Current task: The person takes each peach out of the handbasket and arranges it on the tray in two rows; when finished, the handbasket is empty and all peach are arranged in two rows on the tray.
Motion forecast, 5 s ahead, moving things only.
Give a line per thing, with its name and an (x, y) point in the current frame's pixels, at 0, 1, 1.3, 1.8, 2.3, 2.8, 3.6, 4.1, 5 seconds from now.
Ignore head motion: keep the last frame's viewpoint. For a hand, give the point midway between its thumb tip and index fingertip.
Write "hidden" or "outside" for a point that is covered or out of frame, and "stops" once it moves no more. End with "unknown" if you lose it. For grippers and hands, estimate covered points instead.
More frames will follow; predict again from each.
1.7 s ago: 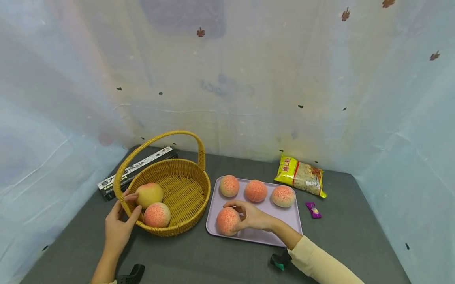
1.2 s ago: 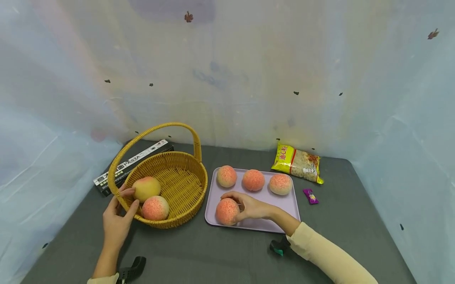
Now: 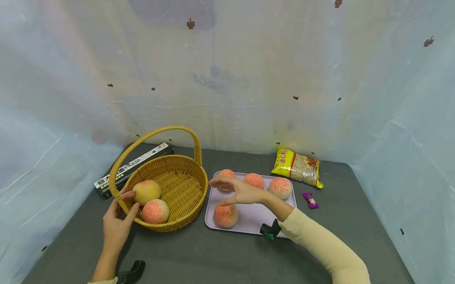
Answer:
pink speckled peach: (155, 212) (155, 212) (155, 212) (155, 212) (156, 212) (158, 213) (165, 200) (185, 186) (248, 197)
right hand: (211, 194) (156, 198) (148, 202) (140, 208) (147, 211) (148, 216) (154, 199) (176, 182) (242, 196)

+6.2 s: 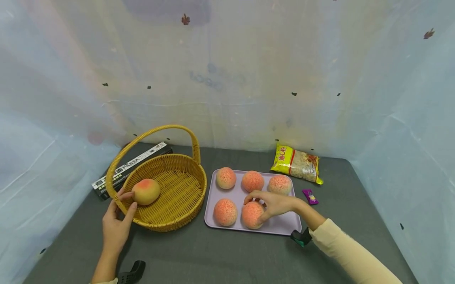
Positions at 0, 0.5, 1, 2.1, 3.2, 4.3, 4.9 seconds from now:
right hand: (248, 214) (249, 216) (243, 205) (179, 176) (144, 179) (132, 192) (135, 194)

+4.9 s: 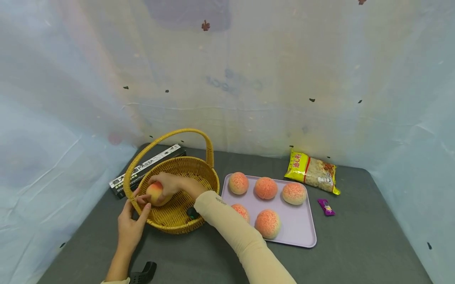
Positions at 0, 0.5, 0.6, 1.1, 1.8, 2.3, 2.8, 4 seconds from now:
yellow peach with red blush: (159, 193) (159, 193) (159, 192) (161, 187) (189, 178) (217, 178) (248, 187) (295, 213)
right hand: (149, 194) (149, 194) (149, 193) (152, 187) (179, 177) (209, 177) (240, 187) (287, 213)

